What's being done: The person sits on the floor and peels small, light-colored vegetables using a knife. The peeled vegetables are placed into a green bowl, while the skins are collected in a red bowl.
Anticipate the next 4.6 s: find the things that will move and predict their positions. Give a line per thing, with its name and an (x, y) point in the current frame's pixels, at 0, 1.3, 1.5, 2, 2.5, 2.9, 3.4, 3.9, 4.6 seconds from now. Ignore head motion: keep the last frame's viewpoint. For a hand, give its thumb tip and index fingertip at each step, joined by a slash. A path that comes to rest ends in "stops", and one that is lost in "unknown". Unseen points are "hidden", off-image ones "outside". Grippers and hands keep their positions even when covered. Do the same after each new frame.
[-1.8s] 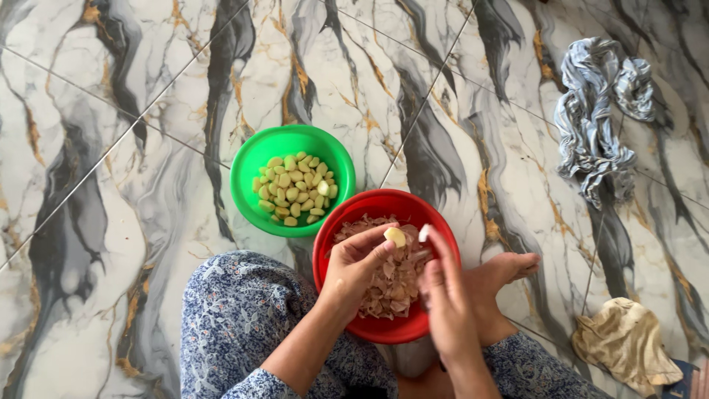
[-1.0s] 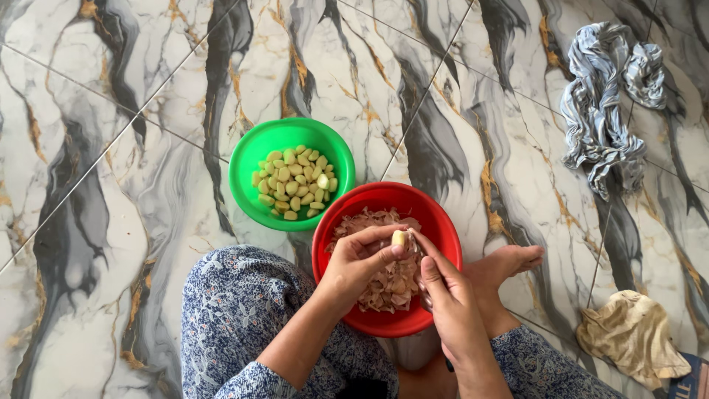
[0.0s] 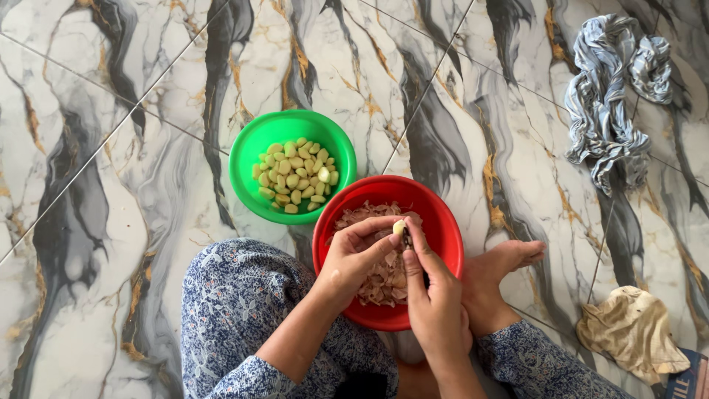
small knife with black and blue handle: (408, 242) (403, 240) (401, 242) (431, 237) (434, 278) (438, 287) (436, 282) (455, 273) hidden
pale garlic clove: hidden hidden hidden hidden hidden hidden (397, 251) (412, 253) (388, 235)
left hand: (394, 237)/(403, 221) (391, 239)/(392, 221) (392, 240)/(393, 223) (389, 238)/(394, 221) (337, 209)/(332, 198) (367, 280)/(369, 268) (386, 267)/(391, 255) (367, 256)/(372, 225) (388, 237)/(388, 224)
right hand: (403, 253)/(410, 219) (400, 252)/(400, 221) (401, 255)/(399, 223) (429, 246)/(425, 222) (415, 273)/(423, 258) (427, 279)/(430, 272) (419, 276)/(419, 268) (425, 258)/(421, 260) (414, 252)/(405, 228)

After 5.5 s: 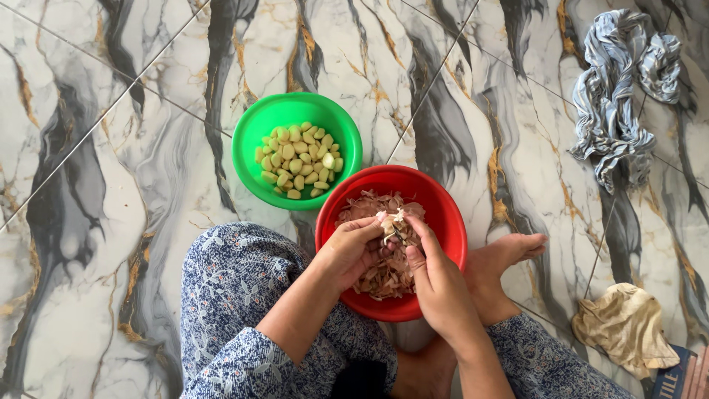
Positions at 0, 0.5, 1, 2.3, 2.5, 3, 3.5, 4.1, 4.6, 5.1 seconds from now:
small knife with black and blue handle: hidden hidden (430, 323) (436, 283) (437, 276) (444, 266) (438, 274) (426, 278) (402, 230) (417, 272)
pale garlic clove: (393, 226) (398, 227) (405, 224) (411, 228) (409, 218) (426, 232) (409, 223) (406, 219) (393, 205) (393, 204)
left hand: (381, 215)/(395, 221) (388, 219)/(398, 225) (400, 218)/(408, 214) (408, 231)/(413, 219) (402, 225)/(404, 212) (398, 225)/(402, 218) (405, 227)/(411, 221) (401, 223)/(407, 214) (386, 212)/(392, 201) (388, 211)/(392, 194)
right hand: (408, 248)/(408, 216) (406, 237)/(413, 223) (426, 222)/(420, 224) (430, 227)/(420, 223) (441, 224)/(422, 214) (437, 227)/(421, 226) (450, 225)/(428, 210) (425, 239)/(404, 222) (398, 241)/(402, 203) (400, 237)/(401, 202)

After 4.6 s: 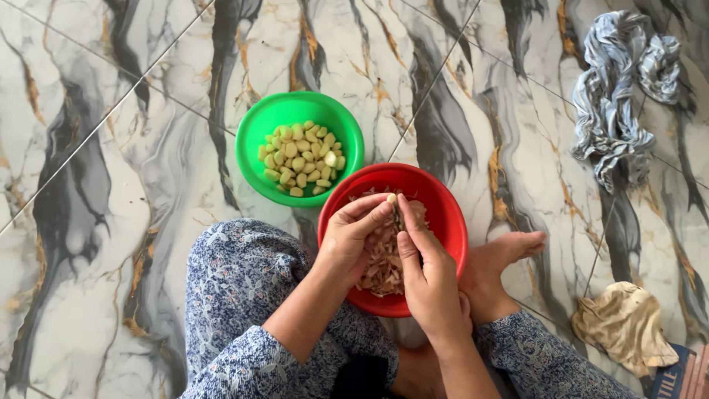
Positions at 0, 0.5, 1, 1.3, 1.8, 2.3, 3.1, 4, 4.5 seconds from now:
small knife with black and blue handle: (400, 224) (416, 265) (432, 308) (442, 335) (439, 335) hidden hidden (427, 267) (426, 277)
pale garlic clove: (391, 199) (392, 198) (401, 200) (404, 206) (402, 211) (401, 211) (351, 189) hidden hidden
left hand: (384, 206)/(390, 196) (386, 205)/(390, 189) (392, 206)/(400, 195) (396, 209)/(402, 201) (402, 216)/(404, 205) (401, 214)/(404, 204) (348, 187)/(351, 165) (401, 216)/(403, 204) (393, 212)/(394, 198)
right hand: (397, 235)/(400, 197) (399, 231)/(400, 196) (416, 231)/(411, 202) (423, 235)/(417, 204) (435, 233)/(429, 204) (420, 241)/(416, 213) (408, 254)/(415, 243) (425, 237)/(419, 205) (417, 246)/(421, 210)

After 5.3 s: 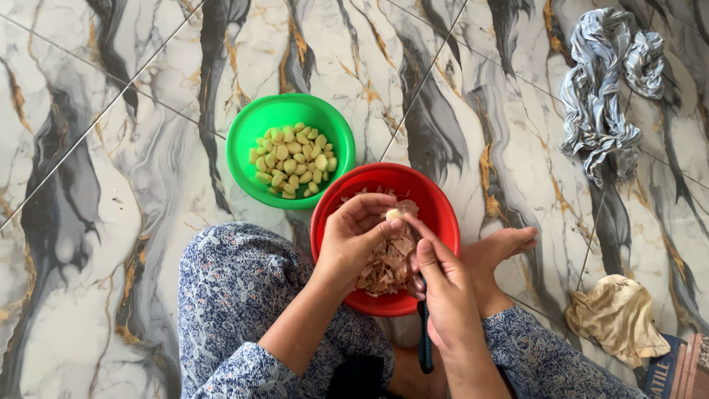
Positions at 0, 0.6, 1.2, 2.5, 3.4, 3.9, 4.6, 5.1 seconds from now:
small knife with black and blue handle: (423, 299) (435, 304) (427, 300) (415, 231) (429, 251) (414, 252) (409, 245) (435, 300)
left hand: (397, 221)/(396, 199) (396, 222)/(401, 202) (393, 221)/(400, 199) (399, 233)/(396, 201) (399, 236)/(397, 209) (389, 226)/(386, 211) (386, 224)/(384, 211) (390, 227)/(399, 209)
right hand: (426, 240)/(407, 220) (440, 233)/(426, 212) (420, 239)/(412, 217) (409, 245)/(411, 218) (427, 241)/(420, 221) (406, 248)/(408, 220) (405, 250)/(406, 220) (430, 244)/(419, 224)

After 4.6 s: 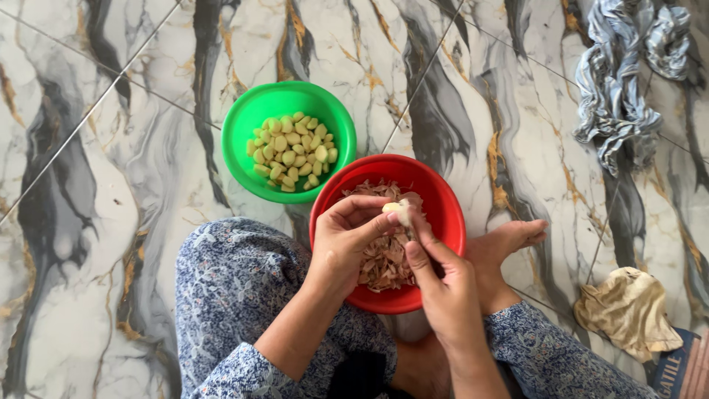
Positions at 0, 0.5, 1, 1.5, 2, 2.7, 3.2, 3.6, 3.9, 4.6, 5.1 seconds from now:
small knife with black and blue handle: (414, 238) (440, 295) (426, 262) (450, 246) (455, 255) (464, 268) (461, 274) (458, 275) (443, 265) (447, 265) (412, 236)
plump garlic clove: (393, 209) (406, 215) (347, 185) hidden hidden hidden hidden hidden hidden hidden hidden
left hand: (391, 216)/(388, 202) (394, 220)/(404, 201) (354, 196)/(351, 171) (361, 270)/(375, 248) (356, 229)/(369, 208) (371, 283)/(378, 275) (391, 292)/(392, 291) (400, 278)/(398, 282) (407, 251)/(398, 250) (398, 227)/(408, 234) (399, 230)/(403, 220)
right hand: (410, 244)/(411, 212) (436, 238)/(425, 216) (411, 251)/(420, 239) (440, 251)/(447, 225) (447, 263)/(441, 244) (446, 259)/(432, 249) (438, 264)/(426, 252) (431, 269)/(422, 255) (411, 264)/(416, 246) (411, 248)/(411, 233) (418, 243)/(412, 219)

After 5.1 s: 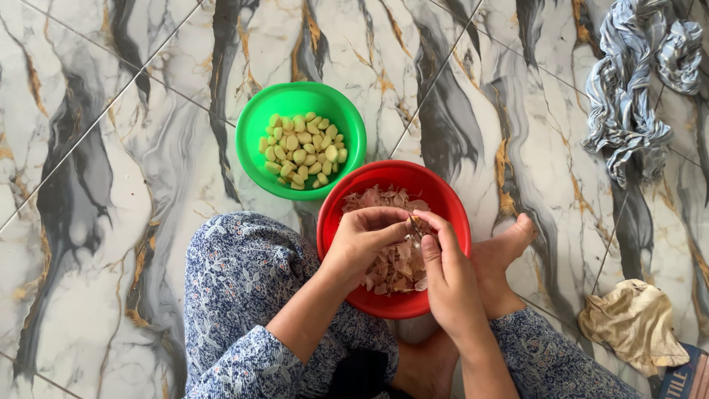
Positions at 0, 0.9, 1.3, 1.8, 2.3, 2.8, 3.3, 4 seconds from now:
small knife with black and blue handle: (419, 231) (422, 232) (436, 259) (431, 248) (425, 236) (424, 236) hidden hidden
left hand: (406, 224)/(411, 216) (410, 221)/(410, 205) (420, 230)/(423, 211) (407, 223)/(410, 206) (410, 224)/(410, 210) (407, 226)/(407, 211) (410, 223)/(414, 206) (411, 221)/(414, 205)
right hand: (424, 237)/(420, 214) (432, 236)/(420, 214) (444, 226)/(434, 214) (439, 249)/(441, 215) (427, 244)/(421, 212) (425, 246)/(420, 214) (434, 244)/(425, 217) (428, 246)/(431, 210)

